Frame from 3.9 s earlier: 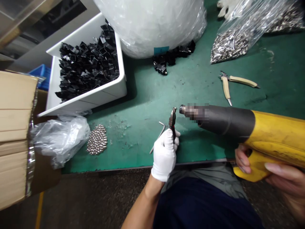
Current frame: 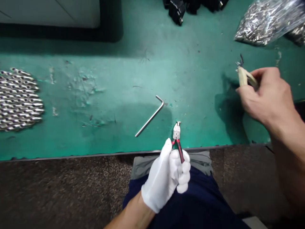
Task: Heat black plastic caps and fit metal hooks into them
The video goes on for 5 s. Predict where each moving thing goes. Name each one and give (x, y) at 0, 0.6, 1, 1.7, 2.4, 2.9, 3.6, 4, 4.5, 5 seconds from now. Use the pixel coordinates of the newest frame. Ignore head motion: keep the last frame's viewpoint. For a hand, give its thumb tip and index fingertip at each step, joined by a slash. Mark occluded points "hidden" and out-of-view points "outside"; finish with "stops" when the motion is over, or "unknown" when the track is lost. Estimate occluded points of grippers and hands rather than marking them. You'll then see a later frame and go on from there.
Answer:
cream handled cutters: (245, 76) (191, 124) (190, 123) (189, 122) (189, 122) (187, 121) (190, 121) (193, 125) (194, 125) (191, 124)
left hand: (171, 141)/(189, 159) (171, 141)/(190, 158) (172, 143)/(191, 158) (171, 142)/(191, 158) (172, 141)/(191, 159) (172, 140)/(191, 159) (174, 142)/(192, 159) (174, 142)/(193, 155) (172, 142)/(190, 158) (171, 141)/(191, 158)
right hand: (242, 89)/(249, 78) (200, 135)/(203, 140) (199, 134)/(201, 139) (199, 133)/(201, 138) (198, 133)/(202, 140) (194, 132)/(202, 142) (196, 132)/(207, 142) (199, 132)/(208, 143) (197, 130)/(204, 139) (195, 131)/(203, 140)

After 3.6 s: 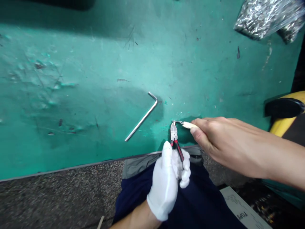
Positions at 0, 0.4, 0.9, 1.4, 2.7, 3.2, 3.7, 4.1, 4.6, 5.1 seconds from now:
left hand: (169, 144)/(188, 159) (169, 143)/(188, 154) (167, 143)/(185, 159) (165, 142)/(187, 158) (165, 142)/(185, 159) (165, 142)/(185, 159) (167, 142)/(187, 160) (167, 142)/(189, 158) (167, 142)/(187, 154) (165, 144)/(180, 158)
right hand: (193, 134)/(203, 144) (195, 133)/(204, 144) (194, 131)/(200, 139) (192, 132)/(199, 141) (192, 131)/(196, 140) (191, 130)/(197, 141) (188, 130)/(202, 144) (191, 132)/(200, 140) (186, 131)/(194, 139) (190, 128)/(197, 132)

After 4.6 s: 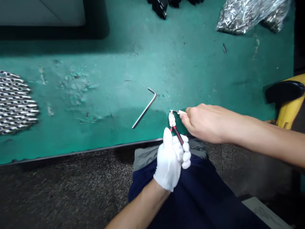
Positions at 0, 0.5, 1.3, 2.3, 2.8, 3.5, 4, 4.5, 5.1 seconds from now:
left hand: (167, 129)/(185, 139) (165, 132)/(178, 141) (166, 133)/(180, 142) (167, 133)/(181, 144) (167, 131)/(182, 142) (165, 135)/(171, 139) (166, 135)/(172, 139) (165, 133)/(174, 139) (165, 135)/(174, 141)
right hand: (181, 117)/(191, 125) (184, 113)/(192, 118) (181, 113)/(190, 125) (176, 113)/(187, 124) (176, 111)/(189, 125) (174, 108)/(184, 123) (174, 108)/(184, 123) (175, 109)/(186, 124) (171, 110)/(188, 124)

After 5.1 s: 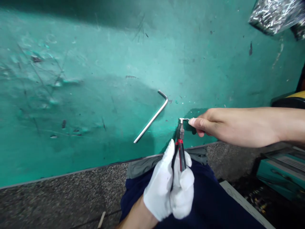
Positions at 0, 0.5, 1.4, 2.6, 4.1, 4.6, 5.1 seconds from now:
cream handled cutters: (192, 121) (191, 121) (194, 121) (193, 121) (194, 121) (195, 126) (198, 123)
right hand: (188, 122)/(201, 138) (189, 122)/(202, 141) (191, 121)/(197, 139) (191, 124)/(198, 139) (192, 124)/(206, 142) (192, 132)/(207, 146) (194, 125)/(204, 126)

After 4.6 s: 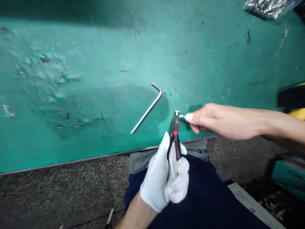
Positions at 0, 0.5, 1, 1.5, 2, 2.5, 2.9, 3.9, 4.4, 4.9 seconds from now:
cream handled cutters: (188, 117) (193, 115) (191, 114) (190, 113) (184, 116) (196, 115) (190, 117) (189, 114) stops
left hand: (168, 139)/(184, 151) (169, 139)/(183, 150) (169, 139)/(182, 150) (169, 139)/(183, 150) (168, 139)/(183, 150) (168, 139)/(179, 148) (168, 139)/(180, 148) (168, 137)/(188, 151) (166, 139)/(179, 148) (167, 139)/(179, 148)
right hand: (185, 122)/(202, 137) (189, 117)/(201, 119) (189, 119)/(202, 118) (189, 118)/(202, 117) (181, 118)/(193, 122) (191, 116)/(202, 118) (189, 116)/(201, 126) (185, 113)/(201, 130) (189, 121)/(197, 114) (189, 120)/(196, 113)

